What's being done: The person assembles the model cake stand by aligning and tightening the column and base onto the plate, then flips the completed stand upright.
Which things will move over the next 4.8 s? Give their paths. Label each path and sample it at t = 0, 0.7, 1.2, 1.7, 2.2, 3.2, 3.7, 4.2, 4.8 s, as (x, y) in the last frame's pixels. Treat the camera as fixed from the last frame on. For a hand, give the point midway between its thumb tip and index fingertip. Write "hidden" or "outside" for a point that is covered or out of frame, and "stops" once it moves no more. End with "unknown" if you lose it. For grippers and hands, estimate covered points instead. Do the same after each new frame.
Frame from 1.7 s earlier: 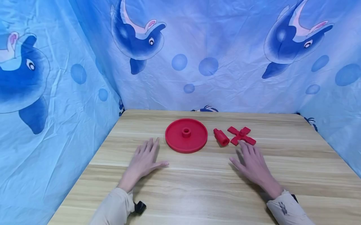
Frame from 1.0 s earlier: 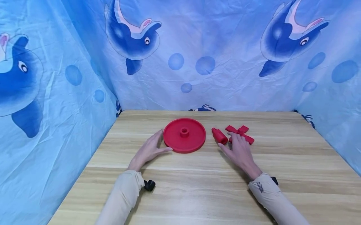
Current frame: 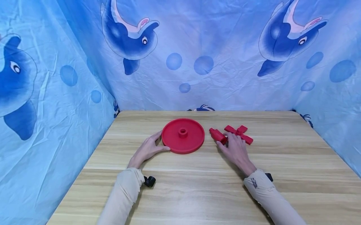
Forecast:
red cylindrical column: (218, 136) (218, 133) (210, 129) (198, 126) (190, 126) (185, 125) stops
right hand: (219, 139) (219, 133) (210, 128) (196, 124) (190, 123) (182, 120) stops

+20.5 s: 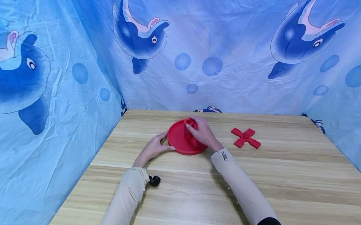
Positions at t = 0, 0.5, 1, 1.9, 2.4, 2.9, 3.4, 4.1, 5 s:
right hand: (185, 123) (185, 123) (185, 123) (212, 126) (226, 128) (242, 131) (252, 139) (255, 146) (255, 140)

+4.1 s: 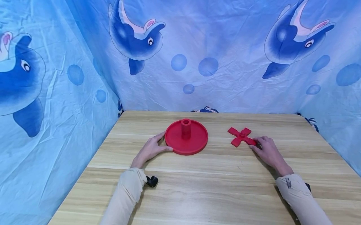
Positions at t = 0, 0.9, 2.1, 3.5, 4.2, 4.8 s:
red cross-shaped base: (241, 137) (239, 134) (218, 127) (205, 125) (194, 128) (186, 124)
right hand: (251, 144) (251, 139) (228, 131) (215, 129) (205, 129) (197, 125)

